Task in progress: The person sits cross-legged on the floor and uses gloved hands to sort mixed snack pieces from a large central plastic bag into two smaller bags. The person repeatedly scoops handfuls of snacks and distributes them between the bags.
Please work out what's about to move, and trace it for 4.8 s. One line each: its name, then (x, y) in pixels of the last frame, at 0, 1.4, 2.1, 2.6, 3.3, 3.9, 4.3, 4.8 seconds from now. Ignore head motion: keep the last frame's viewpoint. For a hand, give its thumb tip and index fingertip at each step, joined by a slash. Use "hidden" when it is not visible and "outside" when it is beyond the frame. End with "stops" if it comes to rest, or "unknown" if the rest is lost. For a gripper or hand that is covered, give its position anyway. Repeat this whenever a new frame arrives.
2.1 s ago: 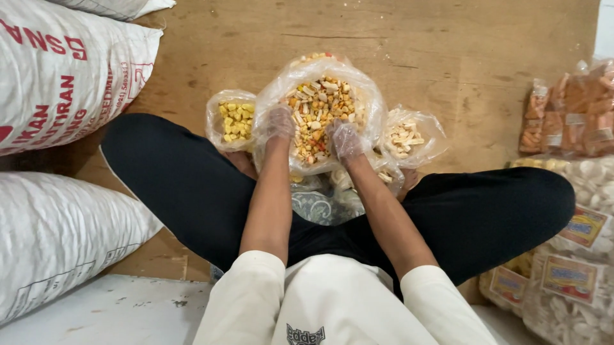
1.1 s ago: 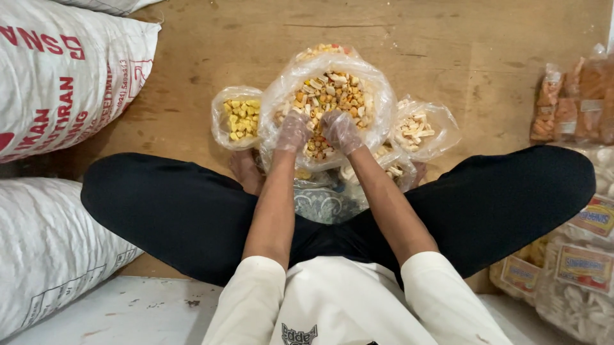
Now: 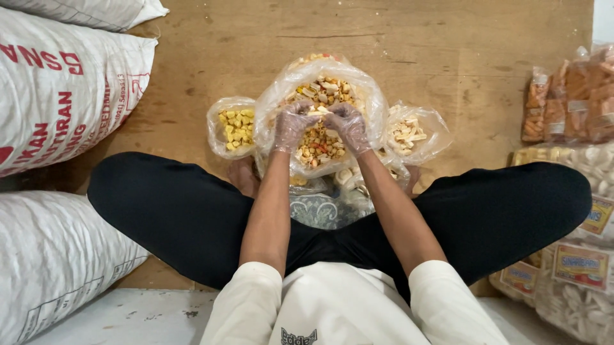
pale stick-shaped snack pieces: (319, 112) (366, 114) (395, 121) hidden hidden hidden hidden hidden
left hand: (325, 120)/(315, 104) (375, 120)/(368, 104) (402, 134)/(405, 117) (401, 131)/(406, 117) (407, 121)/(410, 115) (404, 121)/(408, 109) (399, 121)/(401, 112) (395, 122)/(399, 113)
right hand: (322, 115)/(325, 108) (382, 111)/(380, 112) (412, 119)/(410, 120) (417, 124)/(417, 125) (401, 116)/(404, 116) (401, 122)/(400, 122) (395, 120)/(395, 120) (405, 127)/(406, 122)

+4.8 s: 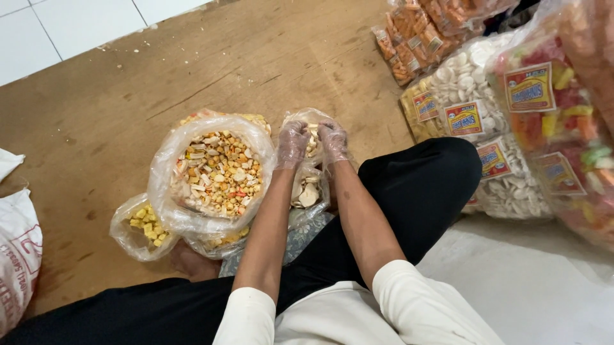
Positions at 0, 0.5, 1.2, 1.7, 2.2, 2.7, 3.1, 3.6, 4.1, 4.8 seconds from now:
left hand: (308, 131)/(307, 121) (305, 139)/(305, 130) (229, 171)/(228, 169) (220, 189)/(220, 183) (223, 191)/(222, 181) (225, 188)/(225, 184) (219, 182)/(223, 180) (225, 178)/(223, 178) (216, 175)/(217, 174) (223, 175)/(221, 175)
right hand: (319, 128)/(318, 124) (314, 128)/(314, 123) (250, 160)/(248, 156) (244, 180)/(243, 180) (243, 179)/(238, 177) (238, 177)/(233, 174) (235, 176)/(230, 172) (235, 171)/(231, 166) (237, 173)/(234, 169) (232, 181)/(230, 176)

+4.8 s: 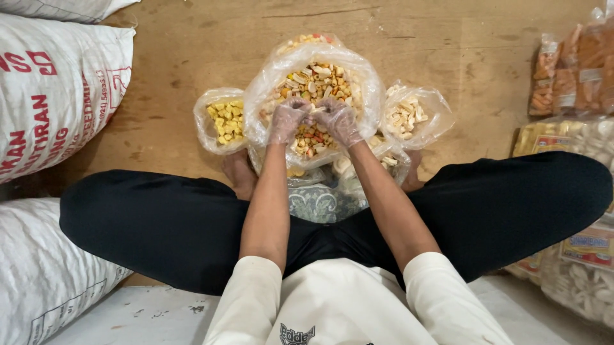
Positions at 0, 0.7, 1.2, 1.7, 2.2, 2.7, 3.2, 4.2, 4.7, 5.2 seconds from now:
pale stick-shaped snack pieces: (316, 109) (330, 103) (351, 104) (379, 112) (396, 112) hidden hidden hidden hidden hidden
left hand: (308, 105)/(306, 104) (330, 101)/(322, 94) (348, 103)/(344, 98) (380, 110)/(378, 107) (399, 119)/(400, 109) (402, 117)/(404, 106) (398, 114)/(397, 107) (298, 106)/(301, 105) (305, 113)/(306, 111) (317, 119)/(318, 117)
right hand: (312, 115)/(313, 110) (318, 111)/(322, 95) (344, 114)/(349, 98) (378, 116)/(381, 107) (402, 110)/(403, 105) (407, 114)/(408, 110) (408, 102)/(405, 110) (327, 114)/(327, 113) (318, 116)/(322, 112) (327, 118)/(327, 112)

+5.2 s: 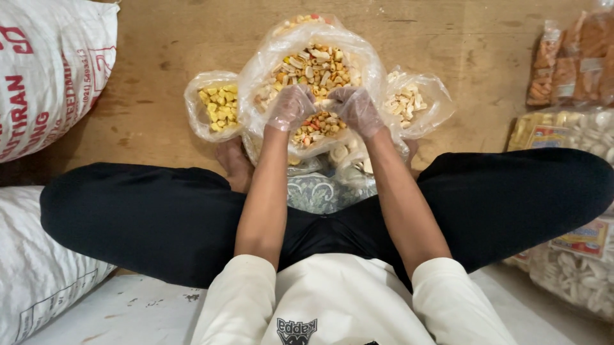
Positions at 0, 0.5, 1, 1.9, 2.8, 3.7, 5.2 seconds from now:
flat pale snack piece: (323, 103) (345, 137) hidden hidden hidden hidden hidden
left hand: (316, 111)/(316, 109) (338, 135)/(337, 134) (346, 147)/(341, 157) (329, 140)/(330, 140) (300, 121)/(303, 123) (298, 130)/(299, 129) (342, 102)/(340, 98)
right hand: (326, 110)/(326, 104) (353, 139)/(350, 134) (352, 138)/(350, 135) (345, 129)/(343, 129) (332, 121)/(330, 119) (323, 123)/(323, 120) (351, 107)/(352, 100)

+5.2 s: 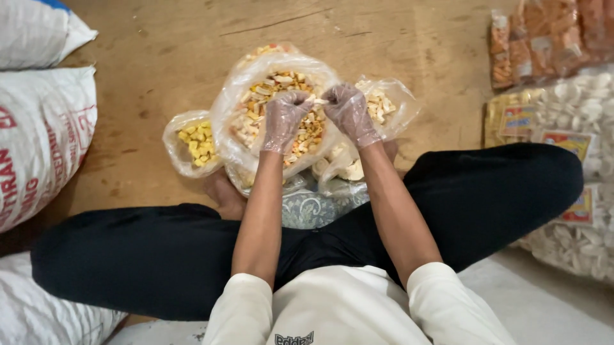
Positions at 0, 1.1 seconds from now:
pale stick-shaped snack pieces: (319, 101) (361, 102)
left hand: (313, 101)/(311, 98) (352, 111)/(353, 103)
right hand: (325, 105)/(324, 98) (369, 101)/(368, 98)

